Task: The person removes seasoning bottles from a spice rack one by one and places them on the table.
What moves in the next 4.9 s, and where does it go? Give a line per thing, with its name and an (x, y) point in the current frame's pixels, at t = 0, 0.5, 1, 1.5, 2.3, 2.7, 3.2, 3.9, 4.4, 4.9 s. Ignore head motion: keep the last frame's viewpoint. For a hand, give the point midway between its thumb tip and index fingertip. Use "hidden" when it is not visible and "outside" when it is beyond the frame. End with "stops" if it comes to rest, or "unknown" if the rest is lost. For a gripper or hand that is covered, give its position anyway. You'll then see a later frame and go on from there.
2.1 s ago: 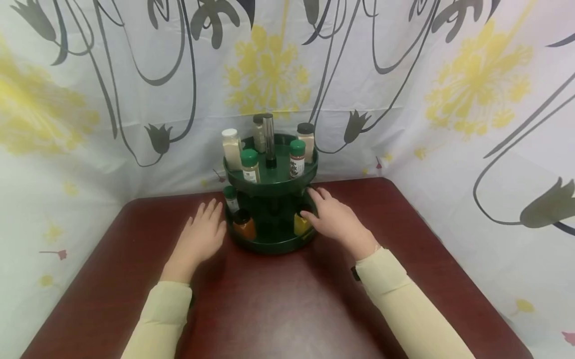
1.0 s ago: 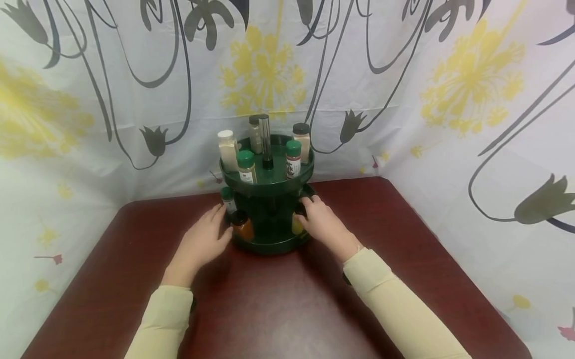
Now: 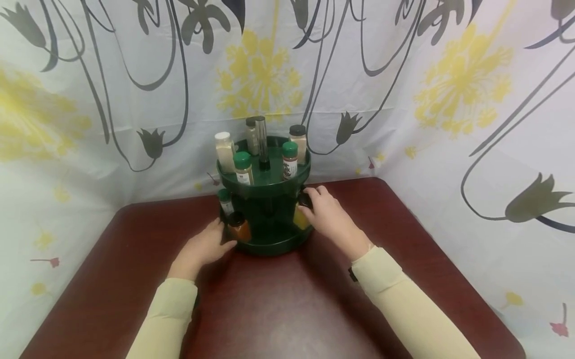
black-capped jar of yellow spice: (303, 212) (322, 220) (338, 236) (342, 247) (347, 250) (348, 248) stops
black-capped jar of orange spice: (240, 228) (240, 228) (240, 228) (240, 228) (240, 228) (240, 228) (277, 227) stops
left hand: (234, 231) (238, 234) (242, 241) (253, 248) (261, 253) (264, 253) stops
right hand: (307, 199) (327, 208) (344, 226) (348, 238) (350, 239) (316, 225) (280, 223) stops

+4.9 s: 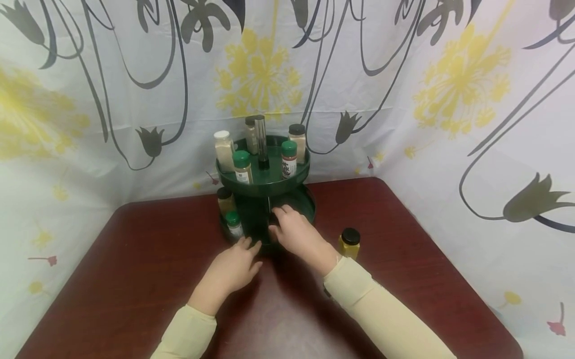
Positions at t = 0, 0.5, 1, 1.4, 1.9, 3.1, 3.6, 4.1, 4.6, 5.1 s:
black-capped jar of orange spice: (274, 224) (274, 224) (274, 222) (276, 222) (282, 226) (297, 256) (302, 259) (304, 262) stops
left hand: (266, 253) (267, 253) (266, 253) (266, 253) (266, 253) (267, 253) (266, 253) (267, 254) (275, 256) (284, 265)
right hand: (277, 219) (276, 217) (277, 213) (279, 212) (285, 214) (298, 243) (303, 246) (305, 249) stops

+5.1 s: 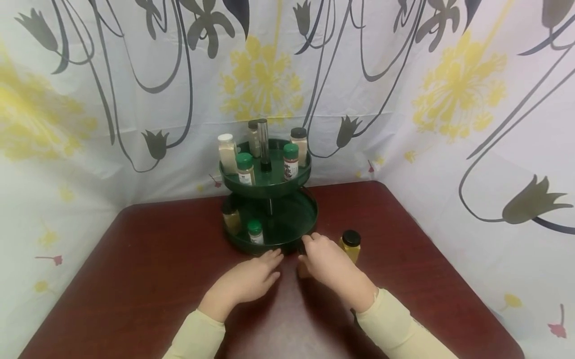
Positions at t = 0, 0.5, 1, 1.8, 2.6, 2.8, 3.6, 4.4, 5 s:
small green-capped bottle with white label: (256, 233) (256, 233) (256, 233) (279, 234) (280, 231) (281, 230) (281, 227) (275, 238) (272, 259)
left hand: (285, 266) (250, 250) (250, 252) (274, 260) (244, 244) (233, 228) (236, 228) unknown
right hand: (307, 252) (299, 244) (276, 233) (279, 228) (285, 231) (286, 232) (287, 220) (277, 228) (276, 252)

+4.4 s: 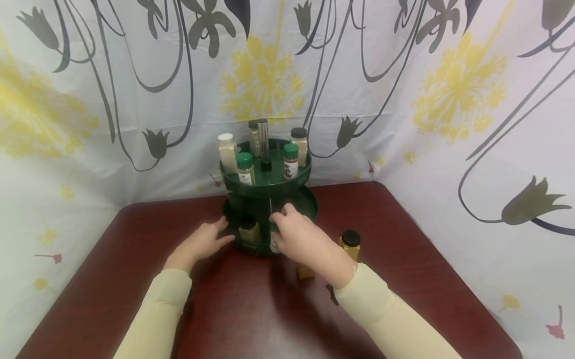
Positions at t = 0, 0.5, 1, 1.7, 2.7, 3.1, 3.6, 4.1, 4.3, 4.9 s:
small green-capped bottle with white label: (275, 237) (271, 260) (272, 263) (273, 268) (272, 270) (267, 269) stops
black-capped jar of olive-tan spice: (250, 229) (250, 229) (250, 229) (250, 229) (250, 229) (250, 229) (276, 230) (275, 229) (276, 229) (273, 225)
right hand: (277, 228) (275, 252) unknown

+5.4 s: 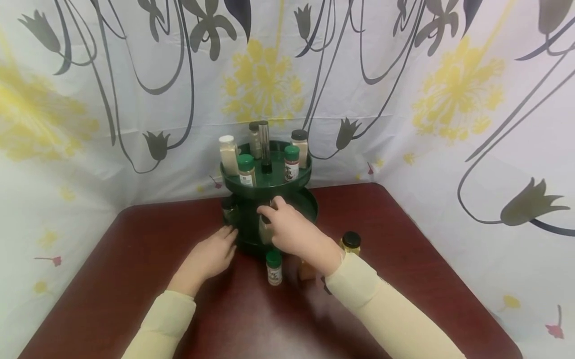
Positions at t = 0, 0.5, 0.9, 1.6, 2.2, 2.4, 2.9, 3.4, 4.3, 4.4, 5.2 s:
black-capped jar of olive-tan spice: (267, 226) (255, 235) (246, 250) (241, 273) stops
black-capped jar of green herbs: (231, 212) (231, 212) (231, 212) (231, 212) (231, 212) (231, 212) (231, 212) (231, 212) (248, 228) stops
left hand: (242, 239) (235, 238) (238, 241) (239, 247) (221, 223) (224, 223) (228, 228) (231, 233) (234, 238) stops
right hand: (269, 222) (258, 230) (249, 242) (242, 261) (244, 270) (241, 267) (253, 249) (264, 239) (251, 222) (249, 222) (250, 231)

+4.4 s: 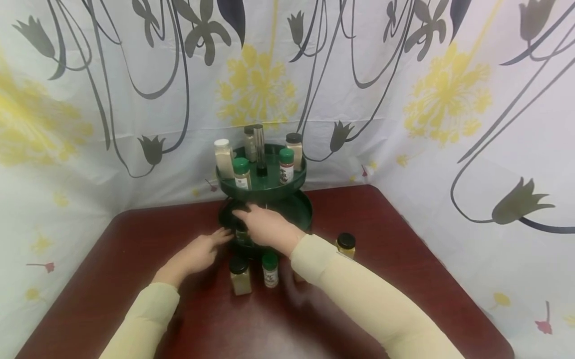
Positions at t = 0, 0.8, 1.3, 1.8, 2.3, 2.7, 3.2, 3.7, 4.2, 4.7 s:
black-capped jar of green herbs: (243, 229) (242, 231) (234, 228) (211, 246) (197, 280) (198, 286) (202, 282) stops
left hand: (230, 241) (231, 243) (231, 242) (210, 235) (204, 239) (200, 241) (208, 237) (218, 224) (233, 212) (235, 192)
right hand: (245, 224) (246, 233) (234, 227) (210, 241) (197, 276) (197, 279) (201, 265) (259, 226) (302, 224) (304, 196)

